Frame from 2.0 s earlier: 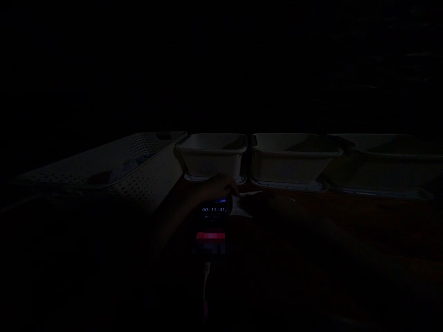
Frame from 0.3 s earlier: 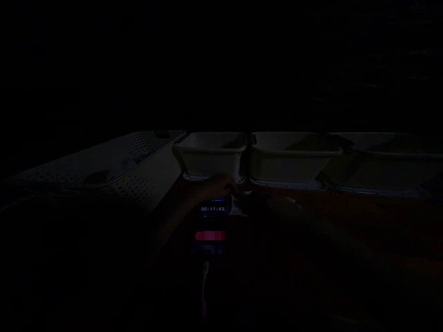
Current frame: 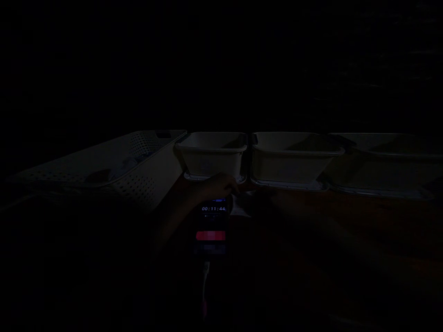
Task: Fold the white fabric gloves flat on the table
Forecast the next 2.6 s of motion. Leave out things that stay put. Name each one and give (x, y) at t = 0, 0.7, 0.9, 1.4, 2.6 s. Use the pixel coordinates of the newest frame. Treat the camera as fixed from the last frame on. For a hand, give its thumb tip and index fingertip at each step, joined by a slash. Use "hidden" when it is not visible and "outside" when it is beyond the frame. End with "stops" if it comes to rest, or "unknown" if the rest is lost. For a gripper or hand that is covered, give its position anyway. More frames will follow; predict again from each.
left hand: (229, 190)/(239, 195) (229, 190)/(240, 194) (229, 191)/(240, 195) (229, 190)/(240, 195) (230, 197)/(240, 206)
right hand: (255, 206)/(250, 204) (257, 215)/(249, 214) (258, 216)/(252, 216) (263, 209)/(261, 210) (265, 211)/(259, 212)

